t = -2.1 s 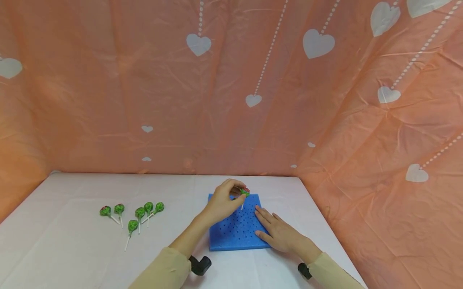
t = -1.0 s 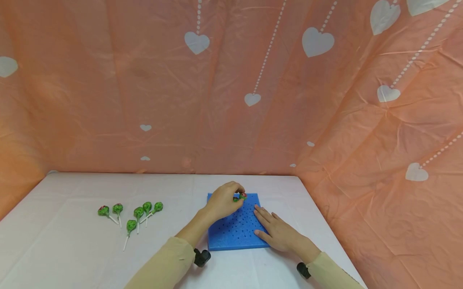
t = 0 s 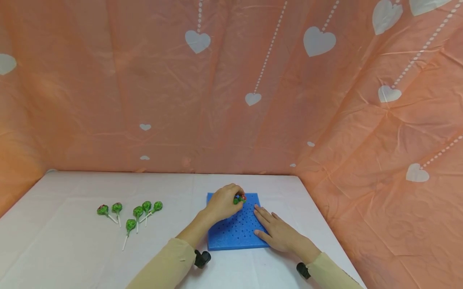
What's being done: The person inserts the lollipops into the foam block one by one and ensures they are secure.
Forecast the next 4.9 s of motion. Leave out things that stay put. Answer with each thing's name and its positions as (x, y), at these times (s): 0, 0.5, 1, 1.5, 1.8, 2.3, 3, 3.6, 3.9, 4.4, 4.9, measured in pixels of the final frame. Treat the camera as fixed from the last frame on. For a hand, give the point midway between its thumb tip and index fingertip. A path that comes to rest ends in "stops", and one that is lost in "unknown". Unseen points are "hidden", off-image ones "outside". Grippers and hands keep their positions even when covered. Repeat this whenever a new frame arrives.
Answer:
left hand: (242, 199) (240, 202) (239, 201) (239, 200) (237, 197) (218, 191) (175, 190) (157, 201) (155, 205) stops

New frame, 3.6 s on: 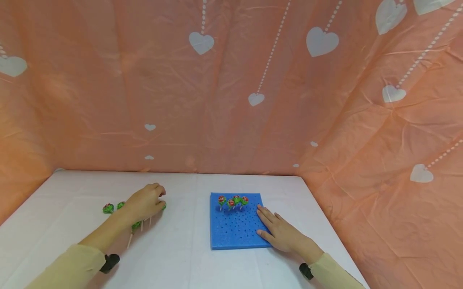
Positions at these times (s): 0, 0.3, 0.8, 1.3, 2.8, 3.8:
green wrapped lollipop: (163, 206) (162, 204) (162, 204) (164, 203) (206, 185) (241, 187)
left hand: (161, 201) (159, 205) (161, 207) (163, 204) (207, 184) (242, 187)

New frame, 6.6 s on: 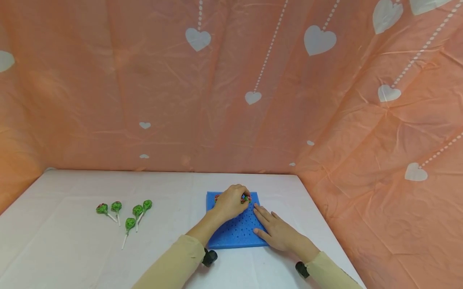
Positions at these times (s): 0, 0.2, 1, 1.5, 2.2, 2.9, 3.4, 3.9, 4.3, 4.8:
left hand: (247, 199) (247, 199) (246, 197) (236, 197) (200, 196) (161, 196) (149, 201) stops

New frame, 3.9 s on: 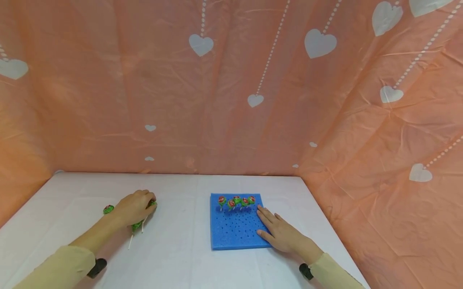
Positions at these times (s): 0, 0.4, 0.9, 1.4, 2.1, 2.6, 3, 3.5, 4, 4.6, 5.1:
green wrapped lollipop: (152, 204) (152, 204) (154, 203) (166, 199) (189, 194) (203, 195) (215, 198) (223, 204) (226, 207) stops
left hand: (152, 206) (153, 206) (155, 204) (166, 200) (187, 194) (201, 197) (214, 199) (221, 204) (223, 207) (224, 211) (225, 212)

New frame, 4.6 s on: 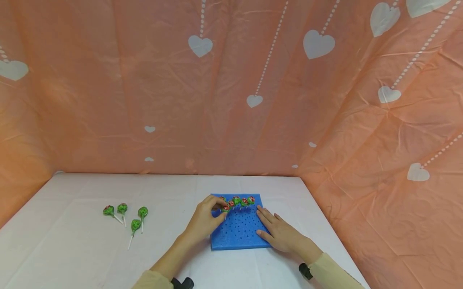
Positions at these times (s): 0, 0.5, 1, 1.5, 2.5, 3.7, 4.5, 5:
left hand: (224, 211) (225, 212) (224, 212) (222, 209) (176, 204) (136, 225) (136, 225) (136, 221)

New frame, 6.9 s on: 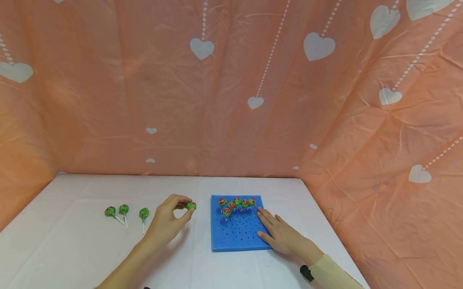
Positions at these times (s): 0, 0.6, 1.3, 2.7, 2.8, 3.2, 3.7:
green wrapped lollipop: (191, 206) (212, 206) (231, 203) (234, 209) stops
left hand: (189, 208) (211, 206) (229, 205) (232, 210) (232, 210) (232, 212) (231, 215)

